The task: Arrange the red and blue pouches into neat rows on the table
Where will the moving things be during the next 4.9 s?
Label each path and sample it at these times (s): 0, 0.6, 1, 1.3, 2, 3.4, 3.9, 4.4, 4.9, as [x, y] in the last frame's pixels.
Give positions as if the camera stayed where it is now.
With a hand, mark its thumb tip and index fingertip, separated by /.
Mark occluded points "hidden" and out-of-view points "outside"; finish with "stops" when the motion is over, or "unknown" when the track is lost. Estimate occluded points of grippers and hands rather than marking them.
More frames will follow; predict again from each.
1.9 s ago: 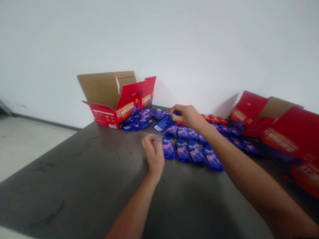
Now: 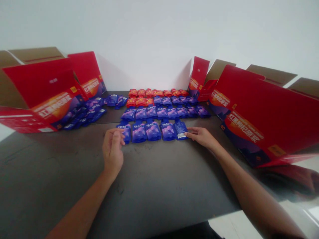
right hand: [185, 134]/[184, 130] [193, 127]/[191, 124] [184, 134]/[179, 131] [183, 135]/[178, 130] [184, 142]/[179, 133] [182, 141]/[178, 132] [182, 141]/[179, 131] [144, 126]/[154, 131] [96, 119]/[97, 113]

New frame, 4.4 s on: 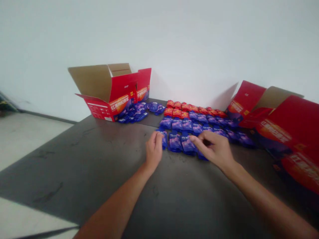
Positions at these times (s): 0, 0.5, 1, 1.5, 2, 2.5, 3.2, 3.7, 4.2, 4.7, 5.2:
blue pouch: hidden hidden hidden [145, 109] [156, 105] [189, 144] [186, 146] [226, 148] [220, 154] stops
right hand: [193, 140]/[199, 147] [141, 120]/[142, 115] [140, 119]/[144, 114] [145, 113]/[147, 113] [158, 97]/[155, 96] [193, 132]/[188, 131] [197, 157]/[193, 156] [237, 154]/[232, 154] [229, 157]/[226, 156] [226, 156]/[224, 153] [226, 156]/[224, 153]

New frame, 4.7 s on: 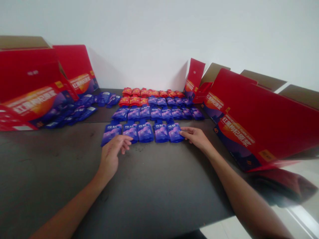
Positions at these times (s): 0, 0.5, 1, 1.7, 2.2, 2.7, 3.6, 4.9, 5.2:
blue pouch: hidden hidden hidden hidden [83, 116] [90, 119] [184, 115] [188, 133] [188, 133]
left hand: [121, 137]/[131, 140] [121, 138]/[130, 140] [126, 138]/[131, 140] [123, 146]/[124, 152] [126, 148]/[118, 153] [122, 147]/[119, 153] [120, 143]/[122, 152] [126, 139]/[125, 146] [119, 137]/[119, 147]
right hand: [180, 132]/[180, 130] [180, 132]/[180, 130] [187, 124]/[186, 124] [87, 117]/[84, 112] [84, 121]/[89, 111] [94, 124]/[93, 117] [180, 122]/[183, 116] [187, 135]/[193, 130] [187, 135]/[193, 132]

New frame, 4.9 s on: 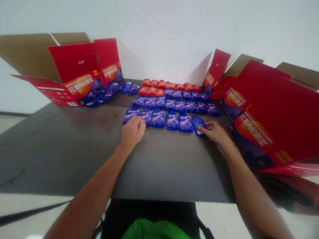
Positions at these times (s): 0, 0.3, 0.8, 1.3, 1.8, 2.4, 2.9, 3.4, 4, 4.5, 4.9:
blue pouch: [199, 126] [199, 126] [198, 125] [198, 124] [198, 124] [207, 122] [203, 125] [199, 124] stops
left hand: [143, 121]/[142, 127] [138, 119]/[137, 126] [134, 118]/[134, 126] stops
right hand: [198, 128]/[205, 125] [198, 128]/[205, 127] [198, 126]/[203, 127] [198, 126]/[204, 126] [198, 126]/[203, 126] [205, 124]/[208, 120] [202, 133]/[201, 127] [196, 126]/[198, 123] [194, 123]/[197, 121] [200, 127]/[201, 123] [197, 125]/[198, 123]

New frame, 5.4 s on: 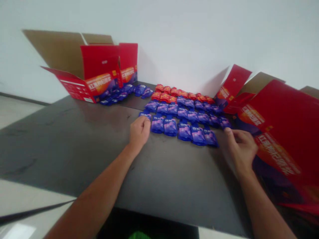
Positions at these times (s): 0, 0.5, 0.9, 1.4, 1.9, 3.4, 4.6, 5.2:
blue pouch: hidden hidden [121, 92] [118, 86] [152, 90] [219, 135] [212, 137] [211, 137]
left hand: [147, 120]/[146, 128] [146, 120]/[148, 126] [146, 122]/[144, 126] [145, 120]/[146, 125] [130, 109]/[135, 112] [150, 113]/[154, 120] [136, 107]/[147, 115] [136, 108]/[146, 115]
right hand: [227, 131]/[225, 133] [139, 105]/[131, 104] [124, 99]/[119, 95] [122, 88]/[123, 88] [150, 74]/[153, 80] [220, 138]/[218, 134] [215, 138]/[213, 134] [216, 137]/[215, 135]

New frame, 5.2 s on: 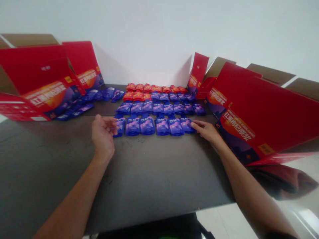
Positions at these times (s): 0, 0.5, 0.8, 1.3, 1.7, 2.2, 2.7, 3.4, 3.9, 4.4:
blue pouch: hidden [84, 110] [84, 110] [84, 110] [86, 108] [117, 109] [128, 123] [191, 118] [191, 124] [188, 124]
left hand: [98, 116]/[114, 121] [110, 122]/[118, 127] [91, 128]/[97, 133] [87, 130]/[86, 136] [89, 129]/[90, 135] [96, 115]/[96, 118] unknown
right hand: [191, 124]/[192, 122] [168, 116]/[169, 111] [94, 117]/[83, 115] [85, 111]/[80, 107] [90, 108]/[91, 108] [117, 104]/[121, 112] [121, 139]/[123, 129] [196, 120]/[194, 126] [193, 125]/[193, 123] [192, 125]/[193, 121]

